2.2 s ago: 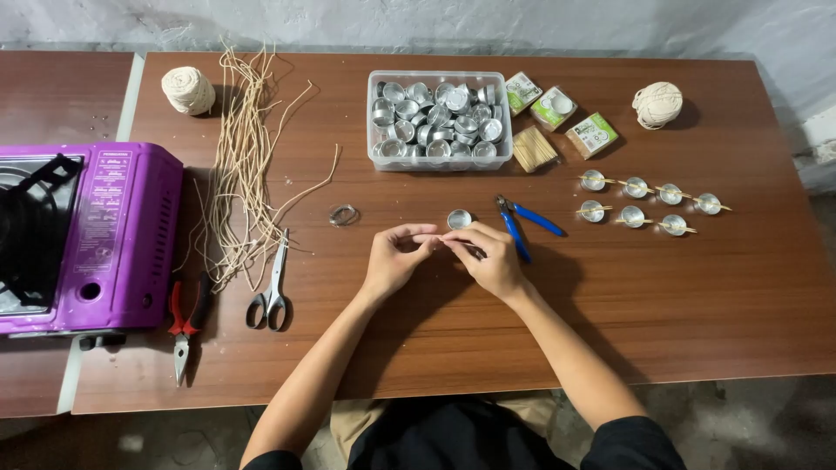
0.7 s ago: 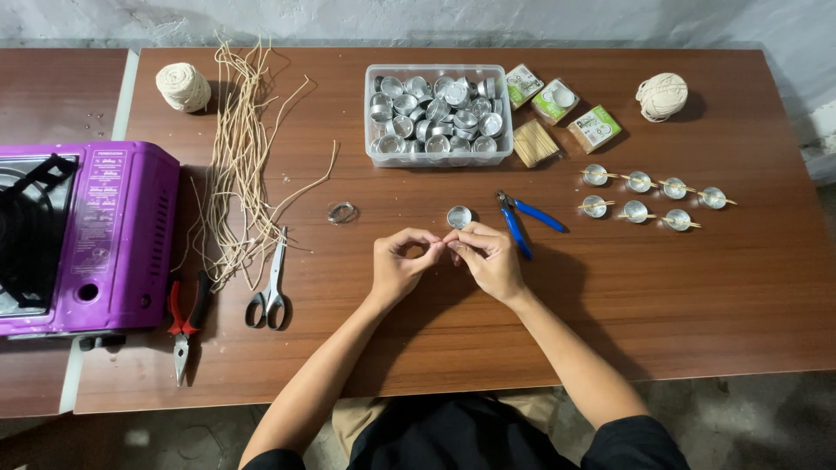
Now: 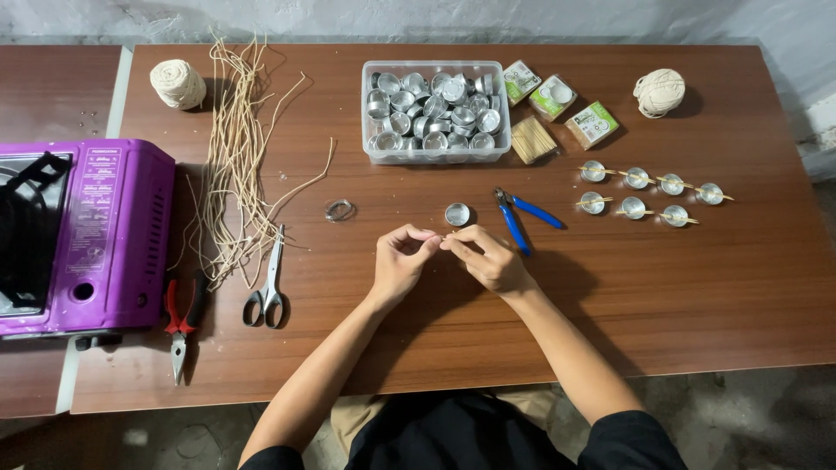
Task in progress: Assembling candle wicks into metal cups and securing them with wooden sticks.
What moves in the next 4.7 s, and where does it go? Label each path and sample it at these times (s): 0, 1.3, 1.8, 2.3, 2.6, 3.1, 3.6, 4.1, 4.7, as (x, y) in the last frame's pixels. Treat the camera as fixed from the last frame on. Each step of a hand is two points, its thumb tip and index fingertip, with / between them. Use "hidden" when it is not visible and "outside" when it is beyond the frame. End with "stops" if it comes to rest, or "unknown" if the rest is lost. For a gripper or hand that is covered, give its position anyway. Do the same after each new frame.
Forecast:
paired thin wooden sticks: (447, 239) (466, 262) (465, 263) (458, 255) (448, 238) (456, 231) (464, 256) (459, 253) (445, 228)
left hand: (440, 240)/(432, 238) (450, 254)/(451, 258) (446, 253)/(446, 251) (444, 252)/(442, 247) (437, 240)/(432, 233) (433, 231)/(433, 231) (445, 248)/(443, 251) (443, 255)/(436, 250) (422, 229)/(425, 229)
right hand: (456, 243)/(443, 242) (450, 246)/(452, 250) (457, 250)/(460, 250) (460, 247)/(464, 247) (453, 245)/(452, 244) (444, 247)/(442, 244) (452, 243)/(452, 245) (454, 245)/(458, 244) (440, 245)/(437, 246)

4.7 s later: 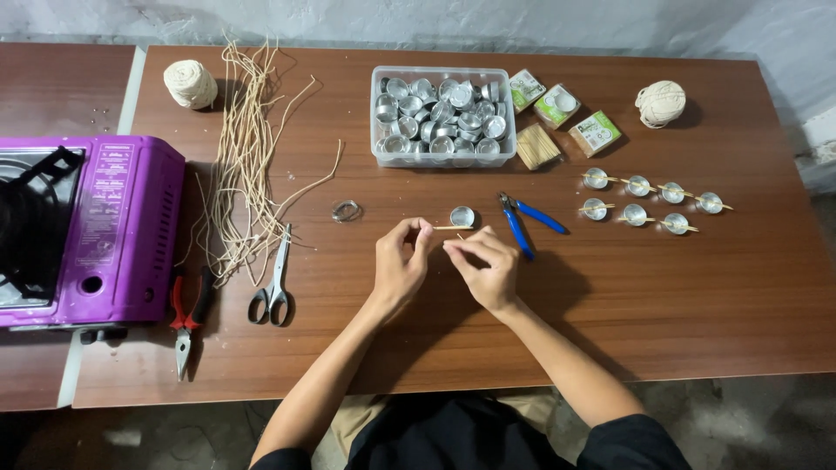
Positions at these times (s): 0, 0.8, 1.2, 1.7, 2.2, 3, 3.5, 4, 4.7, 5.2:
paired thin wooden sticks: (451, 228) (450, 242) (450, 226) (462, 263) (451, 237) (458, 239) (465, 257) (451, 236) (448, 246) (445, 247)
left hand: (429, 229)/(431, 229) (439, 245)/(434, 238) (425, 226)/(427, 226) (444, 259)/(440, 260) (429, 236)/(428, 235) (439, 240)/(443, 243) (443, 257)/(442, 259) (431, 239)/(431, 238) (442, 243)/(436, 234) (445, 243)/(447, 243)
right hand: (446, 245)/(444, 245) (453, 242)/(452, 242) (443, 241)/(442, 242) (454, 245)/(452, 243) (445, 244)/(447, 245) (453, 239)/(449, 235) (457, 240)/(458, 240) (462, 242)/(460, 230) (456, 255)/(454, 244) (454, 263)/(450, 256)

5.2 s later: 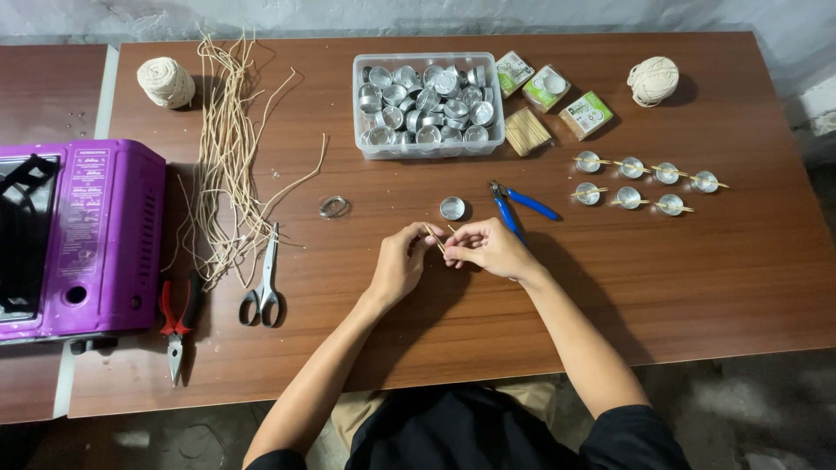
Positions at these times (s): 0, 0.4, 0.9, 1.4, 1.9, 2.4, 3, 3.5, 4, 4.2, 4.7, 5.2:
paired thin wooden sticks: (436, 240) (439, 241) (433, 235) (432, 236) (429, 235) (432, 233) (414, 220) (418, 225) (430, 231) (430, 233) (429, 231) (431, 227)
left hand: (436, 237)/(438, 236) (435, 236)/(425, 227) (439, 237)/(428, 229) (433, 230)/(423, 219) (418, 224)/(422, 222) (424, 225)/(425, 222) (394, 210)/(399, 211) (397, 215)/(401, 218) (406, 220)/(413, 223) stops
right hand: (446, 257)/(442, 250) (445, 250)/(442, 240) (440, 243)/(439, 238) (439, 244)/(438, 235) (438, 244)/(437, 242) (441, 241)/(440, 239) (460, 232)/(465, 226) (446, 237)/(443, 240) (446, 241)/(443, 235) (446, 244)/(444, 232) (446, 236)/(448, 227) (448, 229)/(452, 222)

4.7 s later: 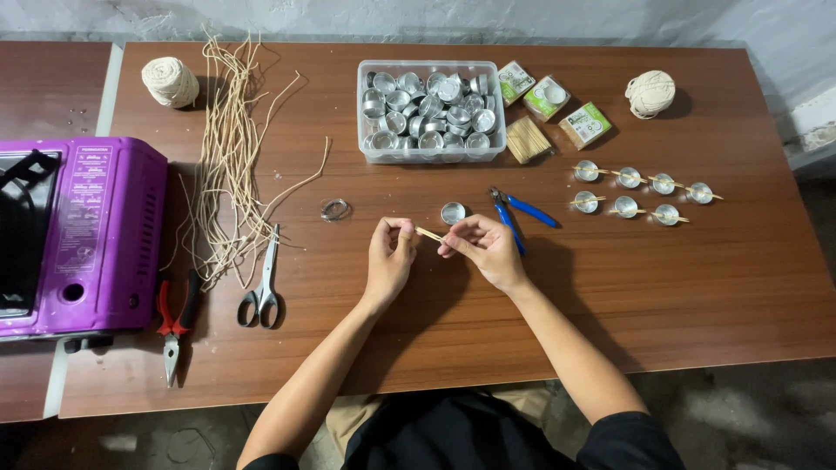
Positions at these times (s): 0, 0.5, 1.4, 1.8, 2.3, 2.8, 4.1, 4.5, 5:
paired thin wooden sticks: (430, 235) (432, 230) (436, 237) (437, 239) (444, 248) (454, 258) (443, 238) stops
left hand: (407, 222)/(411, 226) (406, 221)/(412, 226) (415, 224)/(416, 230) (418, 226)/(418, 231) (429, 236)/(428, 235) (440, 245)/(439, 239) (436, 240)/(433, 237) stops
right hand: (447, 240)/(449, 231) (449, 233)/(453, 226) (451, 241)/(449, 232) (449, 247)/(447, 234) (453, 259)/(452, 235) (455, 261)/(463, 236) (451, 239)/(448, 237) stops

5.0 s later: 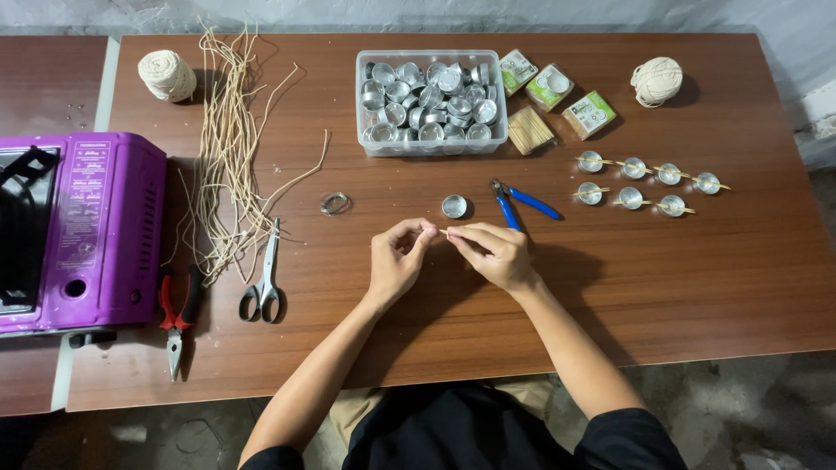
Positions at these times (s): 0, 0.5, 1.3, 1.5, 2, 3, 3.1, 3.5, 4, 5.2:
paired thin wooden sticks: (445, 232) (457, 240) (449, 221) (449, 223) (454, 243) (449, 228) (450, 227) (454, 230) (462, 257) (442, 231)
left hand: (434, 229)/(433, 225) (439, 232)/(441, 230) (428, 221)/(425, 222) (427, 221)/(426, 221) (438, 232)/(436, 231) (430, 223)/(434, 223) (430, 223)/(434, 224) (433, 227)/(441, 232) (445, 246)/(445, 245) (428, 225)/(424, 227)

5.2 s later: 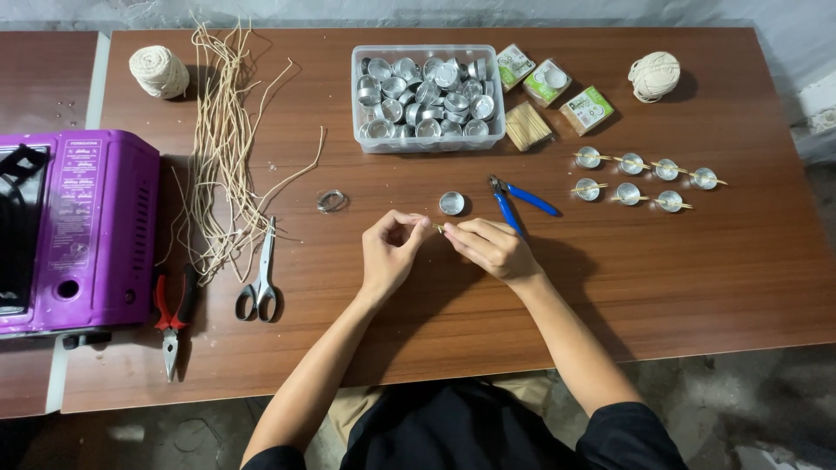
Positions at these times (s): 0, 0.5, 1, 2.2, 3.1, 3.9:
paired thin wooden sticks: (440, 228) (440, 232) (439, 244) (453, 203) stops
short candle wick: (440, 230) (443, 235) (439, 247) (454, 204) stops
left hand: (426, 222)/(422, 224) (427, 228)/(412, 215) (420, 251)/(431, 251) (440, 202)/(435, 195) (435, 205)/(436, 200) (439, 213)/(431, 189)
right hand: (450, 234)/(444, 230) (450, 235)/(447, 236) (447, 246)/(445, 248) (469, 203)/(464, 201) (470, 206)/(464, 198) (459, 225)/(468, 186)

